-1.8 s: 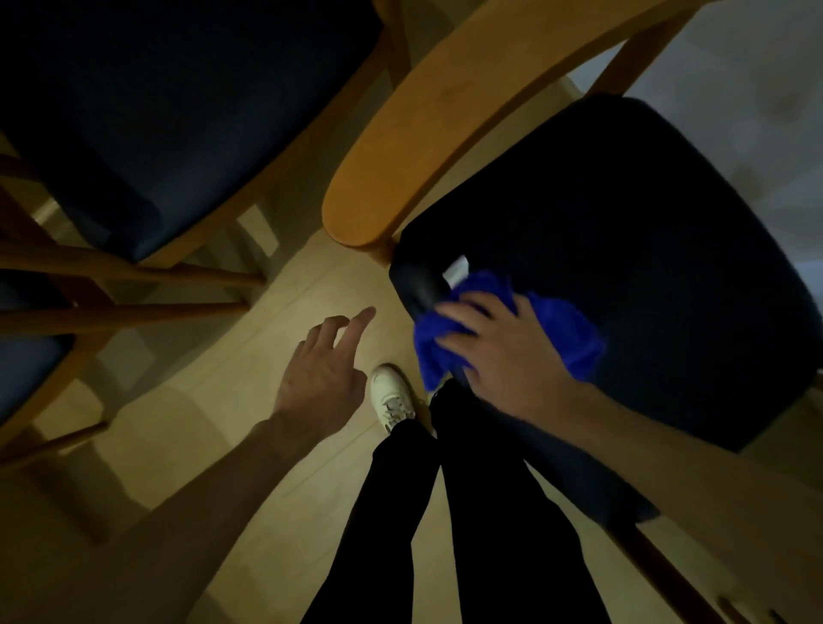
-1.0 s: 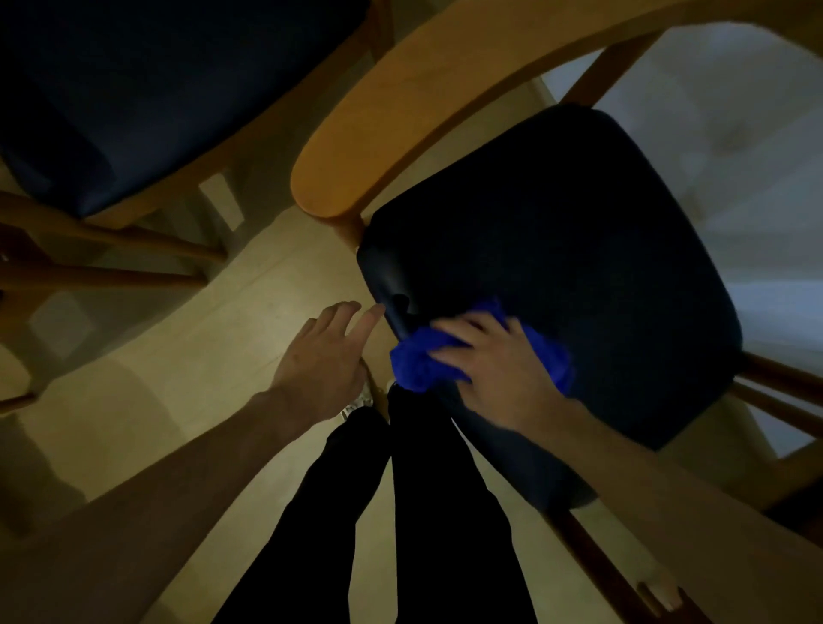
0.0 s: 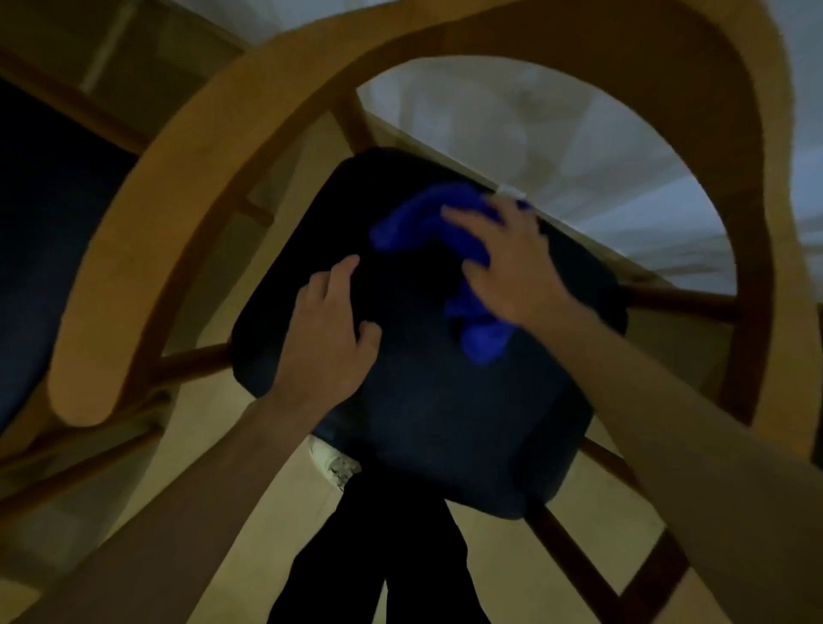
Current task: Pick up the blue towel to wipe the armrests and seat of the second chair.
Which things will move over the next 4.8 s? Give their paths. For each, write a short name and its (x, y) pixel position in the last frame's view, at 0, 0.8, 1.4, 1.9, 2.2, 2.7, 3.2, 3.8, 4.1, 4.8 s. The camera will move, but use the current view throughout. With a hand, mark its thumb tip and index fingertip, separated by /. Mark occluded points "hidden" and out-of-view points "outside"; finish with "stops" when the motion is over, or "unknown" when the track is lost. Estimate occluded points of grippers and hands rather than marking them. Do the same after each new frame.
blue towel: (457, 251) (444, 344) (365, 448) (438, 333) (434, 334) (506, 217) (414, 410) (504, 315) (412, 406) (360, 495)
left hand: (368, 315)/(353, 250) (359, 375)/(356, 314) (320, 431)/(327, 372) (333, 411)/(331, 350) (359, 368)/(351, 314) (374, 345)/(361, 292) (386, 404)/(388, 346) (354, 393)/(377, 342) (322, 458)/(341, 412) (302, 477)/(317, 427)
right hand: (467, 265)/(450, 204) (416, 426)/(404, 364) (347, 508)/(332, 452) (474, 269)/(531, 262) (373, 347)/(437, 284) (493, 234)/(518, 163) (415, 441)/(408, 386) (501, 328)/(516, 268) (402, 440)/(411, 384) (354, 524)/(365, 469)

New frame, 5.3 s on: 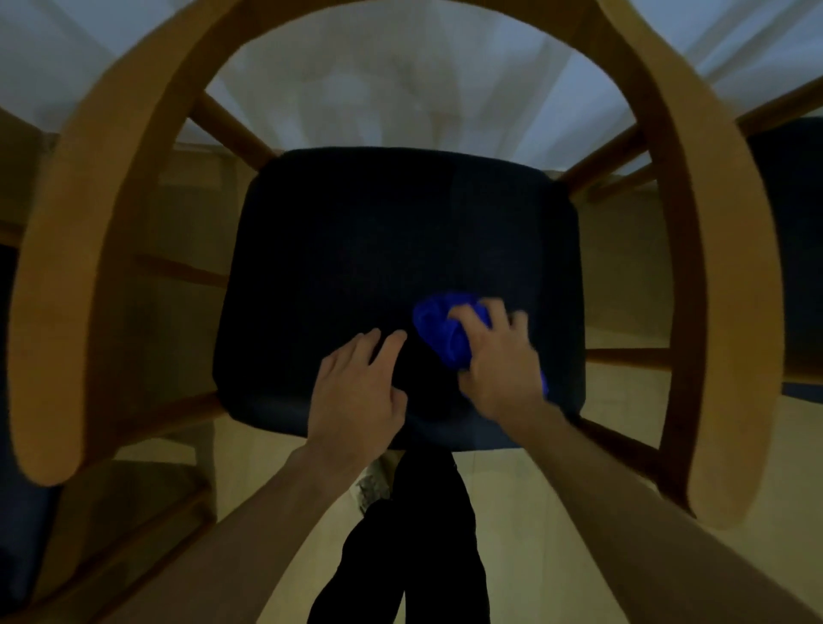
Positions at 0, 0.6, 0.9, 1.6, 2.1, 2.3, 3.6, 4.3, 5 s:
blue towel: (455, 335) (480, 171) (465, 266) (481, 168) (285, 162) (395, 126) (576, 247) (552, 229) (570, 247)
left hand: (393, 385)/(398, 329) (404, 304)/(399, 247) (412, 281)/(411, 223) (337, 202)/(334, 151) (261, 251)/(244, 215) (321, 228)/(313, 187) (409, 283)/(426, 231) (407, 283)/(434, 238) (436, 317)/(469, 273)
right hand: (465, 371)/(455, 308) (489, 190)/(480, 131) (469, 292)/(460, 238) (475, 146)/(516, 127) (270, 155)/(295, 117) (384, 130)/(420, 82) (564, 264)/(606, 214) (548, 249)/(572, 190) (554, 278)/(583, 226)

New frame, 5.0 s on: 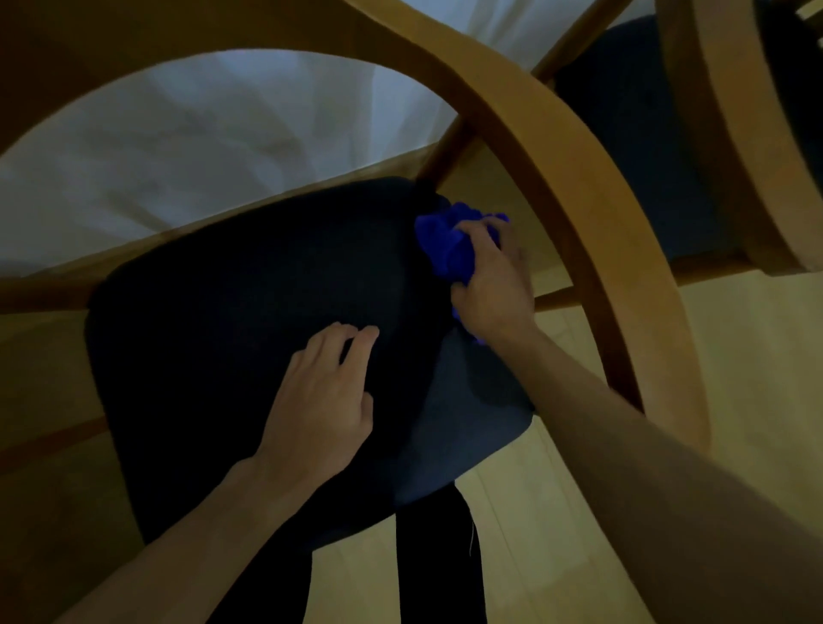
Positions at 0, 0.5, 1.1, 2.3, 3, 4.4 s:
blue towel: (457, 251) (467, 374) (475, 450) (525, 372) (441, 450) (496, 418)
left hand: (359, 391)/(371, 329) (388, 400)/(382, 339) (385, 429)/(390, 361) (389, 503)/(395, 424) (340, 494)/(344, 435) (262, 483)/(278, 432)
right hand: (456, 287)/(459, 225) (461, 385)/(479, 326) (453, 459)/(496, 415) (510, 410)/(529, 353) (427, 488)/(431, 431) (479, 422)/(512, 368)

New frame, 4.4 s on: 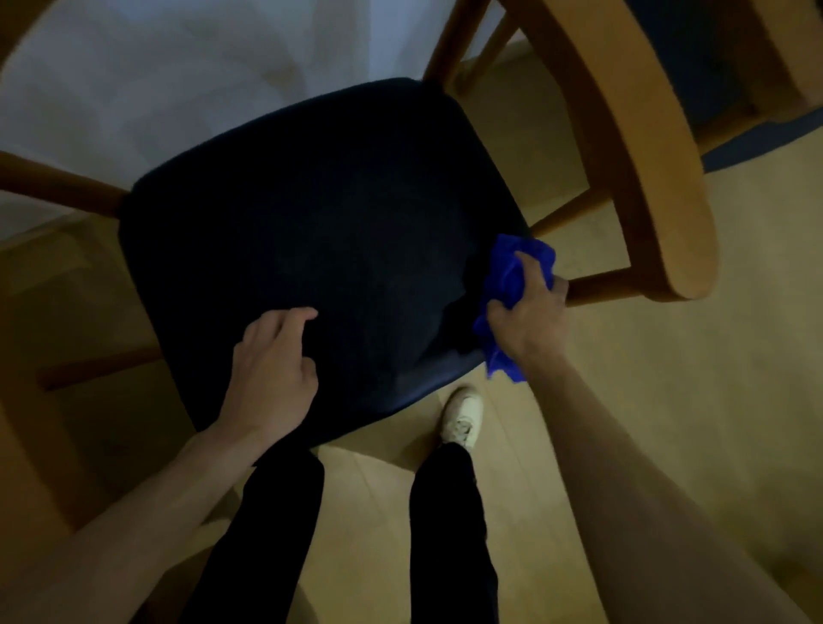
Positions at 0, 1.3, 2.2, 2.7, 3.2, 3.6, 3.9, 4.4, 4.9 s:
blue towel: (512, 296) (223, 390) (265, 314) (156, 341) (318, 144) (172, 170) (229, 335) (386, 274) (596, 250)
left hand: (300, 351)/(311, 306) (166, 391)/(145, 350) (152, 368)/(124, 329) (124, 361)/(102, 328) (138, 333)/(123, 309) (100, 341)/(119, 337) (119, 337)/(115, 323) (276, 379)/(238, 332) (302, 446)/(246, 370)
right hand: (496, 300)/(525, 247) (207, 448)/(192, 383) (280, 330)/(245, 269) (141, 384)/(114, 341) (304, 176)/(313, 116) (193, 198)/(142, 135) (274, 360)/(207, 358) (422, 324)/(359, 269) (612, 327)/(565, 246)

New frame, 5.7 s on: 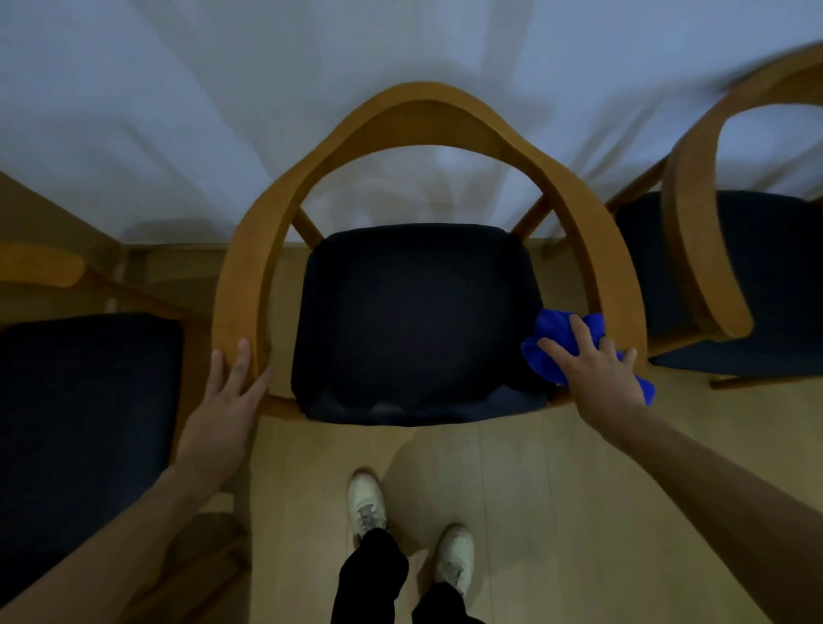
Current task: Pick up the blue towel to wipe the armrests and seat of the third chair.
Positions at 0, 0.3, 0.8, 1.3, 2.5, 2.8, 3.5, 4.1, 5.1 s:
blue towel: (570, 347) (588, 310) (439, 310) (234, 317) outside outside (1, 304) (67, 313) outside
wooden armchair with dark seat: (419, 322) (437, 294) (437, 269) stops
left hand: (244, 422)/(266, 363) (274, 362)/(298, 318) (335, 362)/(326, 309) (202, 383)/(170, 330) outside outside outside outside outside
right hand: (586, 392)/(544, 334) (595, 346)/(563, 297) (464, 351)/(421, 299) (277, 350)/(209, 313) outside outside outside/(34, 240) (84, 304)/(84, 261) outside

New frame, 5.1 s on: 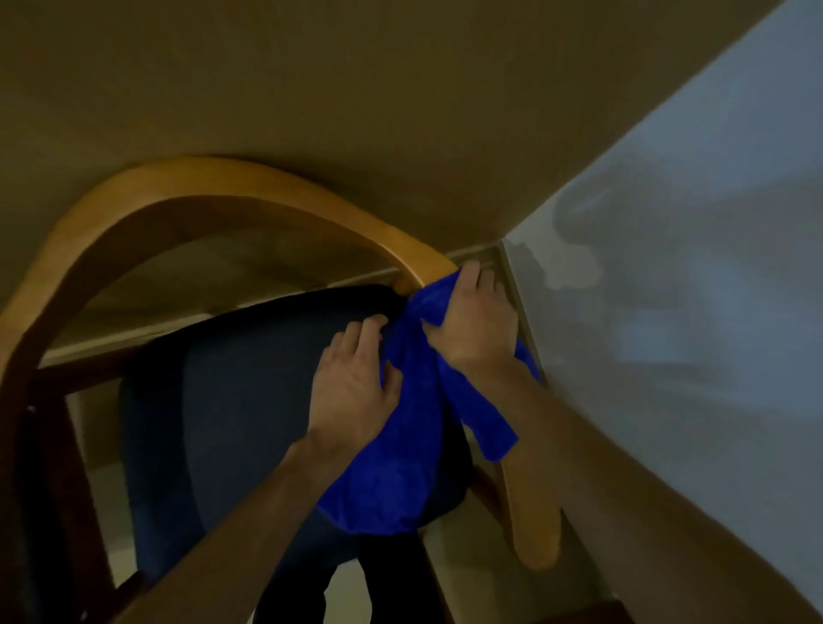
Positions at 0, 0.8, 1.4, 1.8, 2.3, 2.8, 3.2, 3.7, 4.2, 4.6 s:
blue towel: (418, 392) (418, 343) (467, 456) (456, 450) (416, 358) (408, 360) (455, 422) (394, 383) (312, 354) (260, 378)
left hand: (395, 365)/(386, 322) (391, 383)/(379, 335) (449, 448)/(455, 400) (437, 461)/(443, 411) (351, 399)/(338, 352) (308, 455)/(288, 404) (327, 446)/(310, 395) (311, 437)/(291, 386) (255, 441)/(222, 392) (193, 483)/(155, 435)
right hand: (419, 329)/(461, 279) (428, 337)/(476, 290) (486, 506)/(547, 484) (481, 458)/(539, 442) (403, 296)/(432, 250) (408, 278)/(428, 262) (475, 348)/(490, 354) (377, 293)/(387, 257) (249, 279)/(240, 255) (134, 348)/(120, 341)

